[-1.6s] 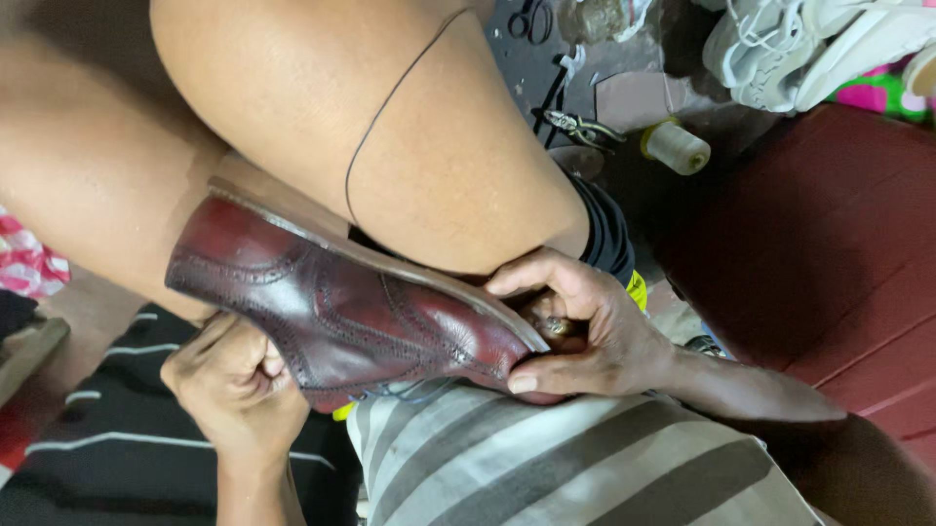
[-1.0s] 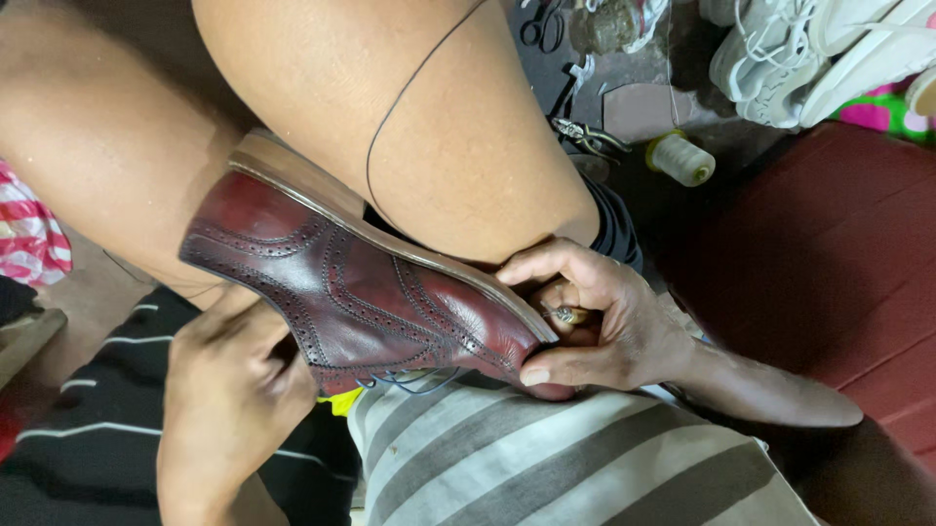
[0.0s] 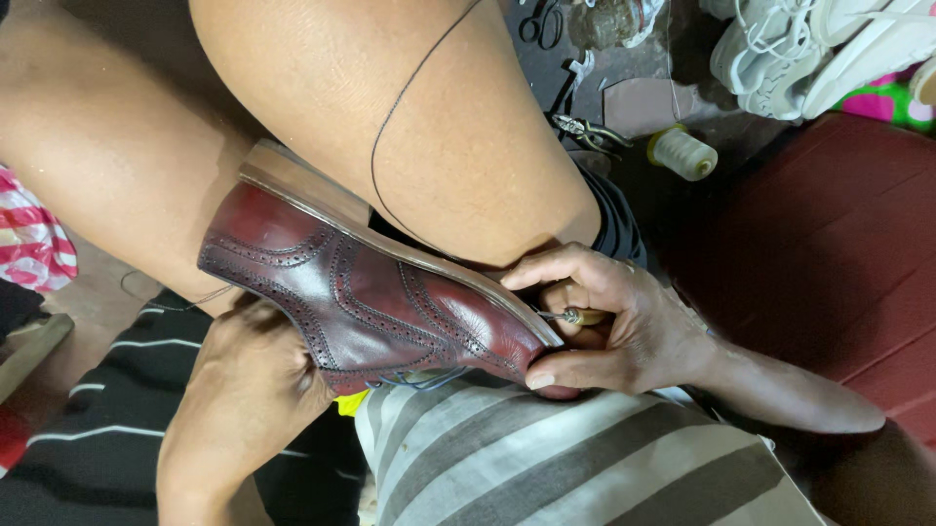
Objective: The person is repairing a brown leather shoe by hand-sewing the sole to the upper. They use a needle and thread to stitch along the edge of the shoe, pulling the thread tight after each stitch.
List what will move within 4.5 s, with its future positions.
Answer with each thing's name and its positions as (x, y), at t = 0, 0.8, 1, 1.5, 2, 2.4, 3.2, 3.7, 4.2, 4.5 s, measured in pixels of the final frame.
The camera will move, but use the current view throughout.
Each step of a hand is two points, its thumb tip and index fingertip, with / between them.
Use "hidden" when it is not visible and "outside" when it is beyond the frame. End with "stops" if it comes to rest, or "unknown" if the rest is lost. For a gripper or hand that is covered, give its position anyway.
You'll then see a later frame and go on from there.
reddish-brown leather brogue shoe: (380, 300) (380, 309) (383, 312) (394, 305) (378, 310) (393, 297) (386, 310) (392, 319) (386, 325) (381, 325)
wooden-handled stitching awl: (575, 316) (576, 311) (515, 345) (571, 273) (628, 199) (401, 270) (625, 300) (617, 270) (538, 243) (541, 258)
black sewing thread: (374, 153) (360, 156) (358, 159) (382, 164) (402, 176) (472, 48) (538, 148) (572, 201) stops
left hand: (346, 363)/(343, 334) (365, 358)/(350, 333) (365, 349)/(343, 341) (360, 354)/(299, 363) (356, 351)/(317, 355) (354, 338)/(301, 348) (330, 379)/(347, 349) (379, 377)/(371, 318) (384, 400)/(377, 345) (229, 372)/(194, 359)
right hand: (539, 380)/(511, 282) (570, 328)/(515, 266) (520, 415)/(457, 276) (485, 298)/(452, 234) (650, 215)/(642, 181) (469, 250)/(418, 216) (597, 326)/(595, 319) (626, 284)/(602, 316) (508, 253)/(529, 286) (518, 280)/(544, 311)

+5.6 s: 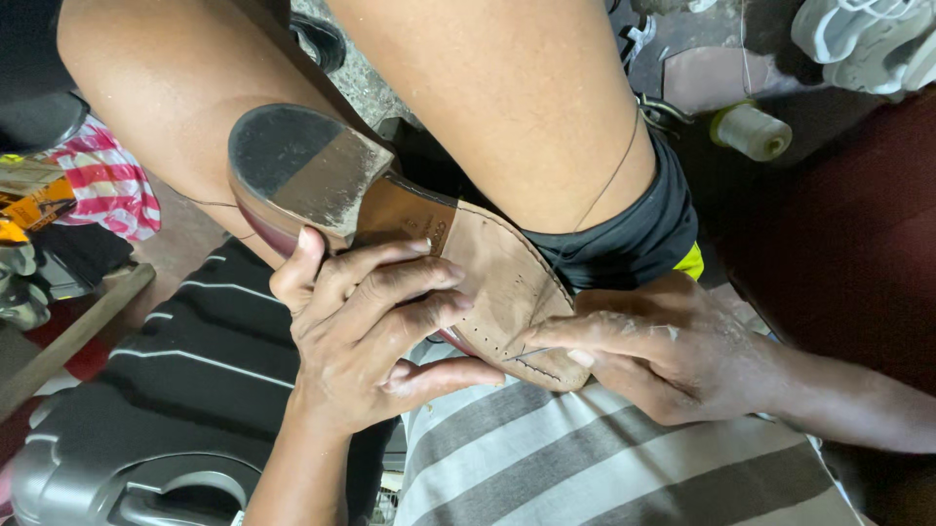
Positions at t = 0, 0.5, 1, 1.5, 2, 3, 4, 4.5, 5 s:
reddish-brown leather brogue shoe: (409, 248) (409, 245) (413, 237) (398, 245) (406, 258) (417, 245) (416, 241) (397, 219) (413, 239)
wooden-handled stitching awl: (556, 348) (584, 301) (546, 305) (561, 301) (528, 316) (580, 313) (542, 326) (537, 313) (548, 300)
black sewing thread: (600, 205) (630, 197) (618, 213) (620, 186) (624, 196) (629, 189) stops
left hand: (506, 374)/(449, 316) (512, 369)/(451, 312) (514, 366)/(456, 308) (494, 362)/(492, 291) (491, 341)/(492, 299) (509, 408)/(482, 320) (527, 364)/(499, 289) (536, 353)/(523, 278) (416, 286)/(346, 243)
right hand: (586, 356)/(539, 332) (598, 310)/(579, 269) (571, 333)/(558, 305) (583, 305)/(570, 281) (560, 318)/(545, 304) (609, 325)/(587, 304) (604, 353)/(553, 318) (597, 340)/(549, 295) (619, 312)/(549, 281)

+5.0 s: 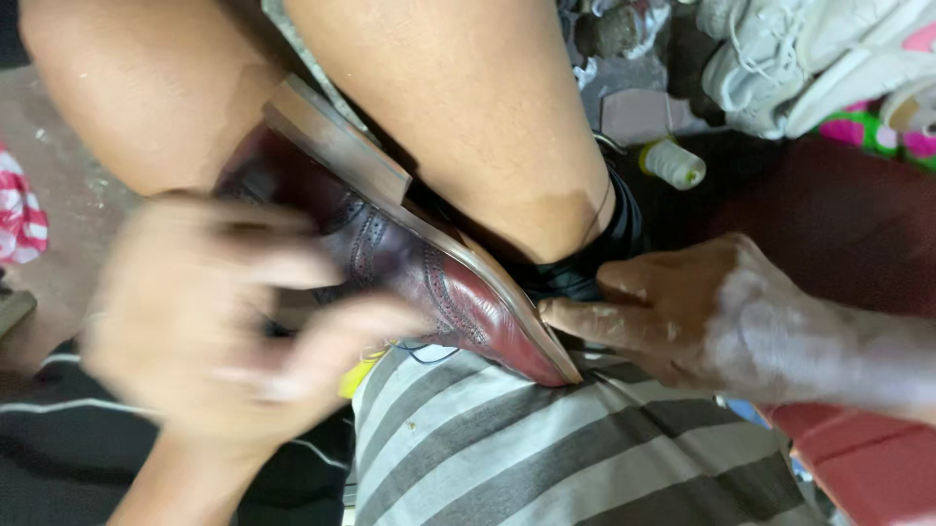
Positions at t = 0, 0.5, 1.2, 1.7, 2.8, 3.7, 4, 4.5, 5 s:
reddish-brown leather brogue shoe: (395, 256) (388, 270) (397, 255) (381, 251) (365, 264) (429, 259) (409, 266) stops
wooden-handled stitching awl: (546, 314) (549, 306) hidden hidden (612, 231) stops
black sewing thread: (603, 205) (603, 205) (603, 205) (603, 205) (276, 267) (245, 270) (238, 271) (199, 287) (209, 270)
left hand: (430, 306)/(345, 263) (382, 420)/(372, 298) (495, 346)/(485, 311) (495, 325)/(478, 296) (281, 311)/(261, 304) (327, 314)/(308, 305) (351, 321)/(336, 308) (307, 348)/(320, 349) (354, 339)/(346, 337)
right hand: (599, 322)/(541, 295) (605, 309)/(551, 292) (603, 319)/(548, 300) (570, 311)/(533, 288) (396, 411)/(329, 337) (446, 364)/(425, 375) (438, 364)/(420, 375) (416, 414)/(399, 373) (390, 423)/(413, 397)

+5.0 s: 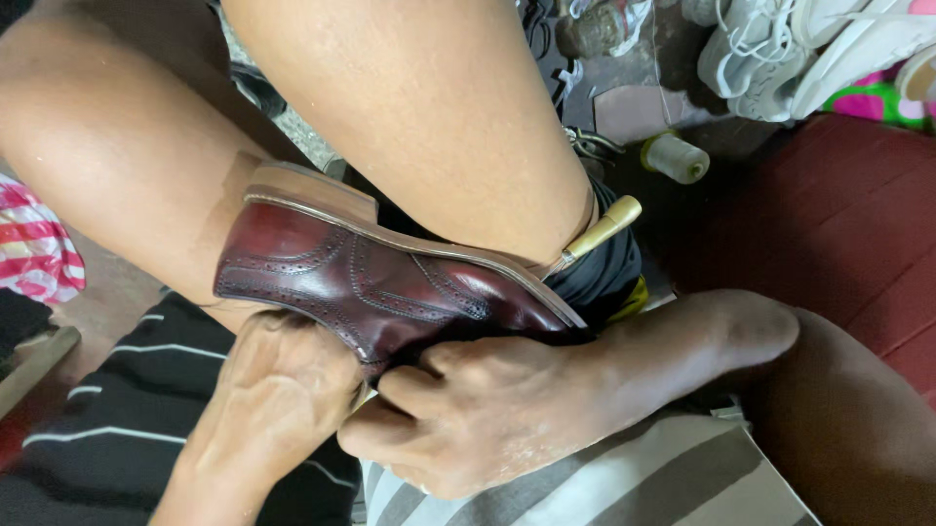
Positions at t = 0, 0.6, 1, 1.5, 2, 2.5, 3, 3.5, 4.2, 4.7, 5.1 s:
reddish-brown leather brogue shoe: (402, 285) (409, 310) (409, 287) (400, 309) (412, 309) (416, 303) (413, 302) (404, 298) (389, 284) (391, 292) (379, 297)
wooden-handled stitching awl: (597, 234) (597, 234) (597, 234) (565, 324) (562, 323) hidden hidden hidden hidden (574, 278) (588, 253)
black sewing thread: (212, 304) (252, 329) (264, 318) (253, 324) (259, 337) (259, 334) (260, 335) (262, 332) hidden hidden (553, 283)
left hand: (356, 362)/(348, 360) (412, 355)/(438, 319) (422, 340)/(442, 317) (402, 367)/(401, 335) (420, 359)/(413, 350) (430, 356)/(414, 351) (437, 346)/(432, 327) (426, 354)/(414, 340) (421, 348)/(424, 305) (401, 348)/(411, 300) (363, 357)/(386, 309)
right hand: (385, 446)/(407, 418) (397, 452)/(415, 430) (400, 450)/(387, 417) (602, 336)/(537, 318) (610, 331)/(538, 296) (607, 329)/(543, 289) (602, 322)/(547, 289) (598, 338)/(550, 292) (577, 329)/(548, 290) (567, 321)/(616, 248) (582, 280)/(642, 235)

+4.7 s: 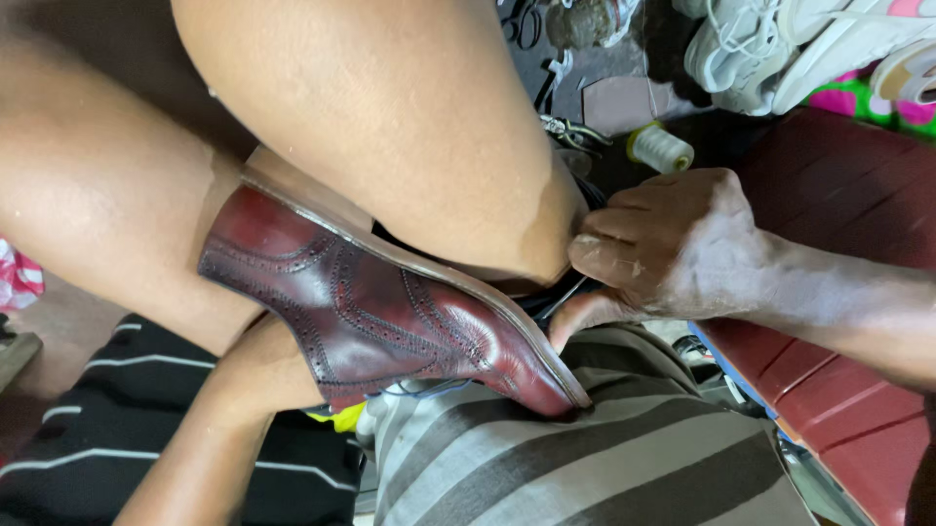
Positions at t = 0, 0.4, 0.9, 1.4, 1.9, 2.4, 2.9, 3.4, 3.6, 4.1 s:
wooden-handled stitching awl: (567, 294) (582, 269) (637, 245) (662, 255) (690, 265) (659, 166) (661, 211) (662, 270) (601, 312) (563, 305)
black sewing thread: hidden (544, 300) (553, 288) (548, 270) (555, 305) (538, 260) (550, 252) (460, 171) (470, 181) (474, 153)
left hand: (393, 364)/(401, 313) (354, 374)/(375, 325) (430, 315)/(418, 262) (529, 280)/(518, 258) (543, 350)/(604, 241) (604, 405)/(568, 167) (602, 394)/(561, 152) (301, 348)/(267, 320) (292, 371)/(279, 351) outside/(24, 374)
right hand: (560, 337)/(609, 263) (575, 296)/(635, 250) (606, 279)/(678, 235) (613, 348)/(577, 269) (637, 306)/(637, 306) (580, 208)/(584, 203) (669, 250)/(647, 202) (657, 310)/(597, 223) (593, 383)/(556, 258) (516, 367)/(502, 274)

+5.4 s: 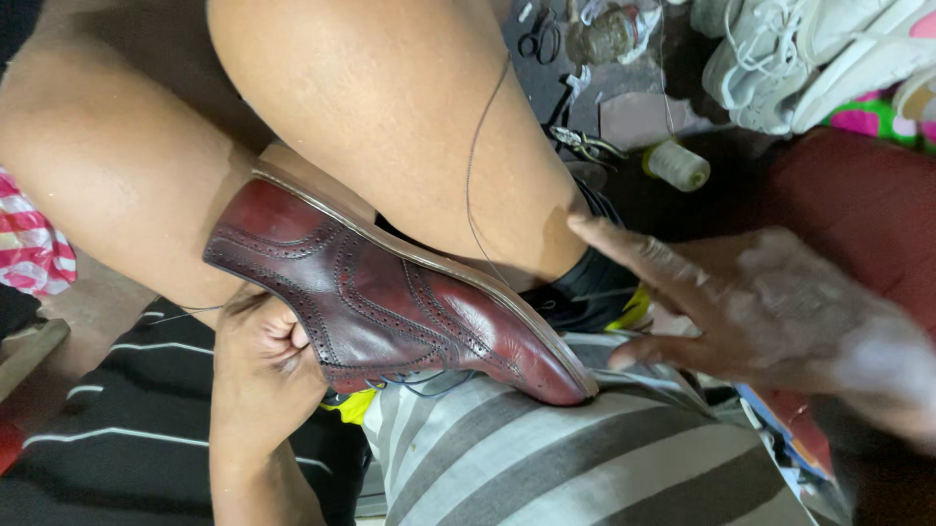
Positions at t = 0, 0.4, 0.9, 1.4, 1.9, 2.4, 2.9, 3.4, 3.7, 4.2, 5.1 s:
reddish-brown leather brogue shoe: (388, 302) (393, 301) (394, 304) (392, 305) (353, 324) (421, 304) (420, 298) (404, 286) (380, 280) (352, 274) (340, 283)
wooden-handled stitching awl: (622, 333) (546, 303) (638, 244) (534, 216) (542, 293) (531, 344) (523, 385) (528, 361) (536, 341) (532, 340) (556, 338)
black sewing thread: (469, 175) (215, 299) (578, 193) (583, 193) (580, 216) (588, 230) stops
left hand: (352, 325)/(299, 343) (331, 335)/(302, 344) (371, 336)/(375, 307) (385, 352)/(368, 340) (284, 342)/(171, 292) (494, 419)/(460, 353) (503, 415)/(462, 347) (502, 408)/(464, 323) (514, 385)/(508, 282) (516, 407)/(503, 278) (513, 417)/(484, 278)
right hand: (621, 379)/(582, 212) (552, 397)/(504, 251) (622, 266)/(613, 292) (500, 231)/(528, 271) (516, 312)/(529, 346) (660, 261)/(636, 240) (577, 396)/(520, 370) (603, 386)/(532, 348) (610, 354)/(542, 322) (569, 349)/(524, 327) (599, 360)/(555, 329)

